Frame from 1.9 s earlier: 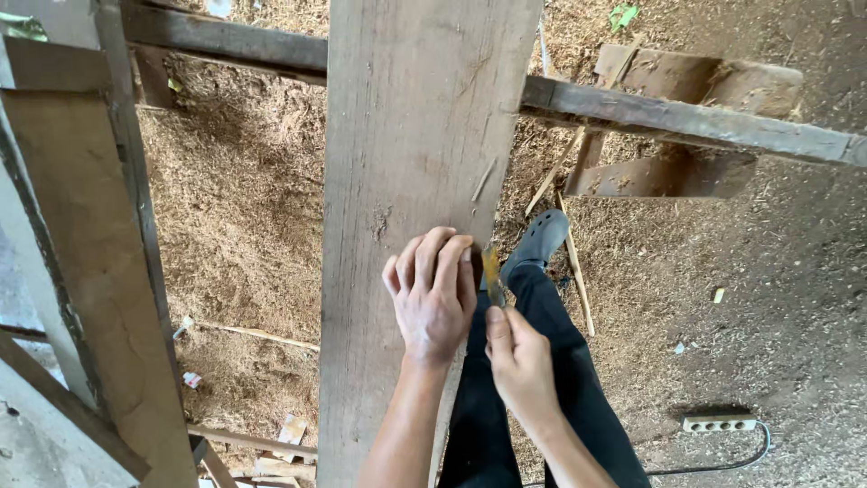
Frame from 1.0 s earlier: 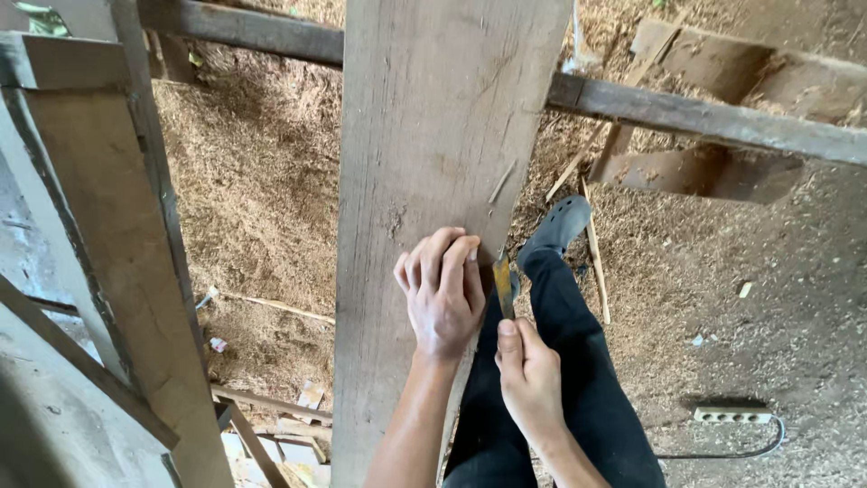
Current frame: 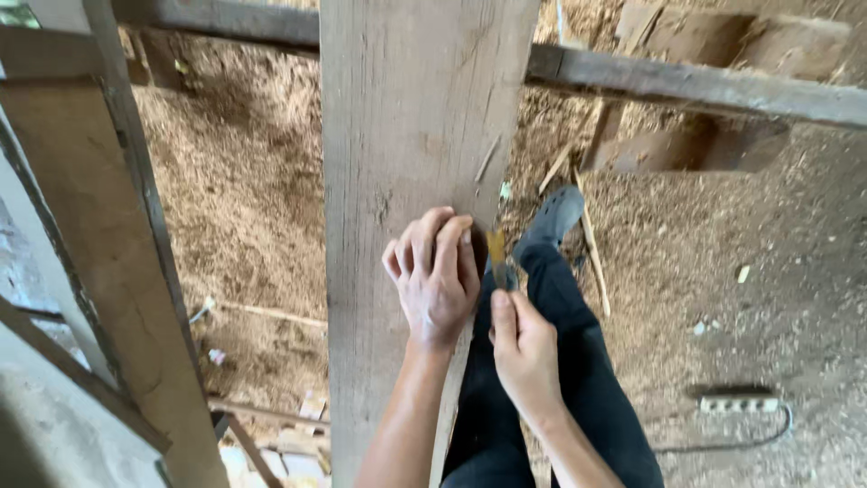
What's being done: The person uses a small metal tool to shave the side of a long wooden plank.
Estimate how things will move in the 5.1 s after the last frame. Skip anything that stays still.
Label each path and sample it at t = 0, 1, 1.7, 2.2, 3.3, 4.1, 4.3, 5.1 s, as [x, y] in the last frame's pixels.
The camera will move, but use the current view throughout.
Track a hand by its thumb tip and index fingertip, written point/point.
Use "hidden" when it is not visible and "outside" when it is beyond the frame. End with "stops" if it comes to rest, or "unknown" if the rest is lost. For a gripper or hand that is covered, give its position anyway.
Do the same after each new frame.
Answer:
rusty metal scraper: [500, 267] [502, 251] [505, 231] [510, 227] [510, 227] [523, 163] [518, 184] [504, 261]
right hand: [494, 295]/[489, 315] [499, 282]/[493, 306] [505, 255]/[500, 274] [508, 253]/[510, 282] [509, 237]/[507, 268] [523, 205]/[508, 227] [519, 211]/[511, 236] [499, 270]/[494, 292]

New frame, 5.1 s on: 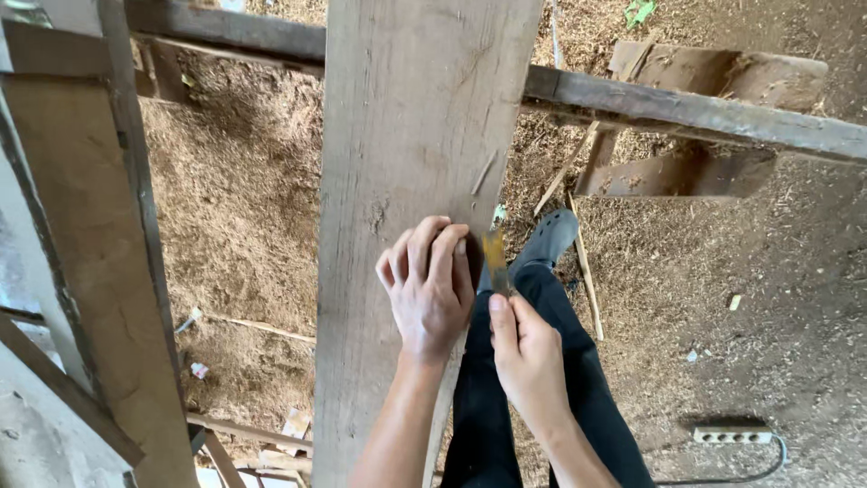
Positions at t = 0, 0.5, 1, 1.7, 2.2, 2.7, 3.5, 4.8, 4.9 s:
rusty metal scraper: [497, 270] [500, 227] [489, 274] [510, 312] [494, 294] [498, 278] [517, 190] [509, 221] [519, 172]
left hand: [459, 241]/[458, 225] [462, 252]/[459, 234] [457, 245]/[458, 227] [454, 250]/[457, 230] [451, 254]/[455, 232] [439, 257]/[439, 243] [449, 242]/[447, 227] [478, 179]/[481, 157] [480, 176]/[479, 158]
right hand: [492, 278]/[487, 301] [496, 274]/[494, 304] [483, 285]/[479, 316] [515, 344]/[504, 324] [492, 337]/[488, 323] [494, 312]/[480, 310] [509, 242]/[497, 251] [511, 246]/[502, 239] [514, 227]/[508, 231]

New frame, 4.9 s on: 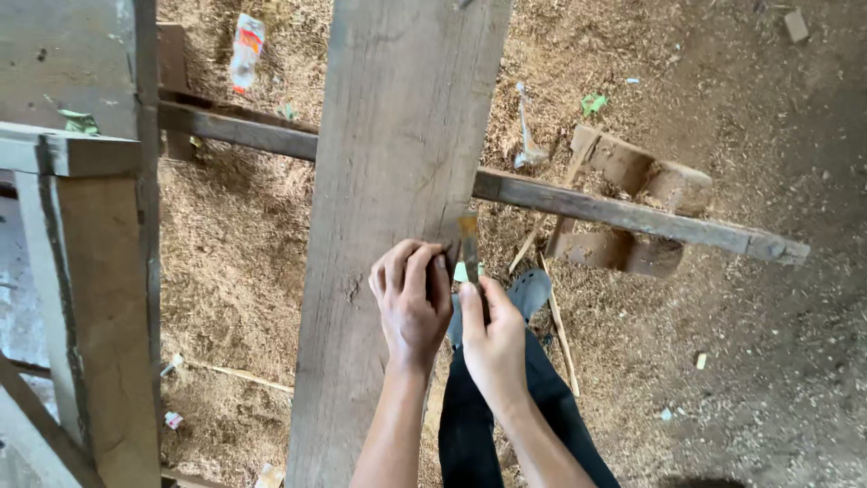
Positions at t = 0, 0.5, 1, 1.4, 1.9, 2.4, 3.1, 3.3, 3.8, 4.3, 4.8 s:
rusty metal scraper: [471, 258] [473, 273] [489, 213] [479, 202] [472, 202] [477, 206] [495, 197] [533, 91] [536, 63] [523, 73] [528, 84]
left hand: [437, 262]/[435, 250] [439, 253]/[435, 242] [443, 258]/[438, 247] [441, 253]/[436, 242] [443, 251]/[436, 237] [449, 172]/[442, 153] [455, 123]/[448, 110] [455, 121]/[440, 110] [455, 116]/[436, 113] [452, 121]/[436, 111] [455, 123]/[434, 129]
right hand: [465, 304]/[463, 305] [468, 285]/[464, 280] [488, 256]/[486, 267] [477, 231]/[481, 232] [464, 222]/[473, 219] [472, 241]/[464, 248] [503, 229]/[495, 245] [559, 116]/[557, 126] [562, 53]/[535, 42] [560, 53]/[532, 43] [578, 64]/[577, 55]

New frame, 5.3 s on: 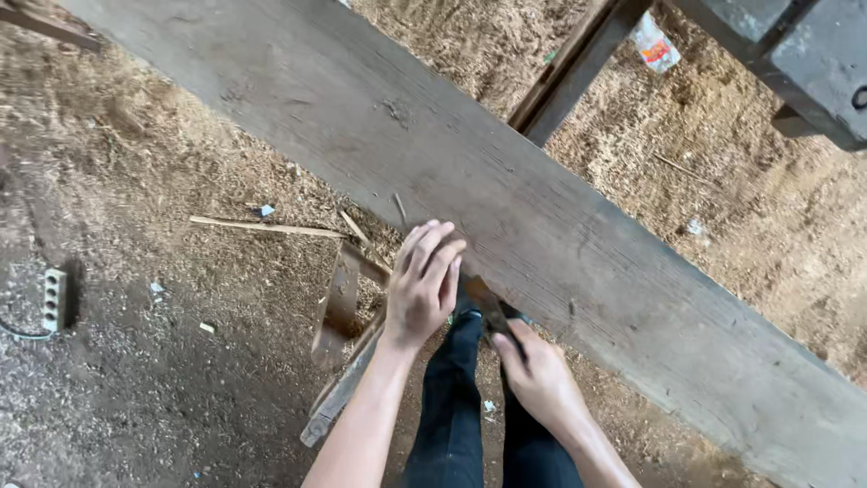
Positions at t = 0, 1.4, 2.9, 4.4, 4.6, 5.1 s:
rusty metal scraper: [493, 312] [507, 312] [501, 309] [475, 286] [510, 318] [524, 324]
left hand: [460, 260]/[461, 243] [430, 283]/[417, 273] [431, 281]/[420, 272] [434, 270]/[429, 263] stops
right hand: [507, 343]/[508, 330] [508, 336]/[513, 333] [517, 339]/[524, 336] [495, 315]/[498, 310] [513, 335]/[519, 337] [530, 348]/[536, 355]

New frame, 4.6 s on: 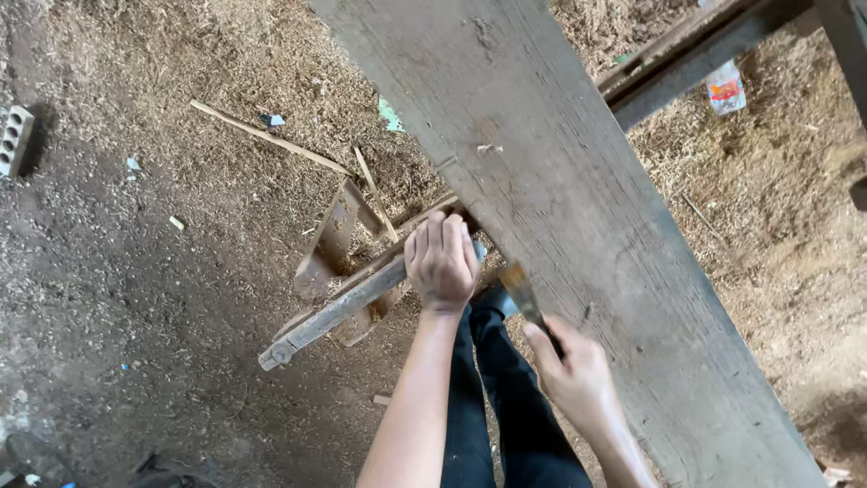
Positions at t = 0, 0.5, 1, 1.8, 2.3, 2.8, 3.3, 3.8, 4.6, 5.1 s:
rusty metal scraper: [526, 300] [536, 311] [520, 290] [520, 288] [526, 299] [518, 282] [540, 321] [541, 323] [517, 251] [554, 277]
left hand: [465, 226]/[460, 216] [466, 226]/[459, 216] [532, 337]/[559, 337] [541, 343]/[555, 351] [534, 343]/[544, 343] [527, 327]/[542, 326] [553, 367]/[567, 368] [498, 179]/[492, 142] [502, 200]/[507, 185] [492, 250]/[485, 243]
right hand: [525, 317]/[527, 322] [536, 335]/[537, 345] [530, 327]/[534, 336] [533, 333]/[530, 333] [523, 319]/[522, 322] [514, 299]/[512, 296] [536, 348]/[537, 357] [548, 353]/[547, 366] [519, 281]/[524, 285] [550, 308]/[547, 327]

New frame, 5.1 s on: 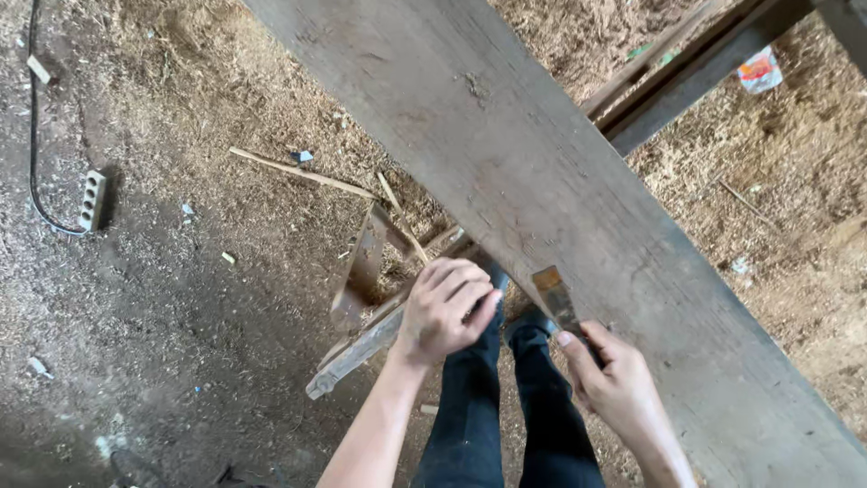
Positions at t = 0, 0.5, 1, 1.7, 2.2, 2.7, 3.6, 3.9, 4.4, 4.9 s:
rusty metal scraper: [561, 306] [543, 323] [523, 314] [554, 348] [560, 349] [568, 353] [594, 384] [605, 385] [601, 386] [584, 374]
left hand: [495, 289]/[488, 283] [531, 347]/[537, 352] [544, 361]/[557, 363] [564, 384]/[578, 395] [579, 397]/[590, 392] [587, 398]/[599, 394] [619, 424]/[630, 423] [629, 430]/[641, 428] [626, 427]/[638, 427] [603, 414]/[617, 413]
right hand: [558, 338]/[558, 355] [549, 349]/[545, 342] [536, 354]/[538, 354] [550, 372]/[548, 371] [566, 388]/[569, 385] [572, 388]/[568, 380] [606, 417]/[609, 419] [611, 415]/[618, 422] [614, 420]/[616, 424] [595, 411]/[592, 405]

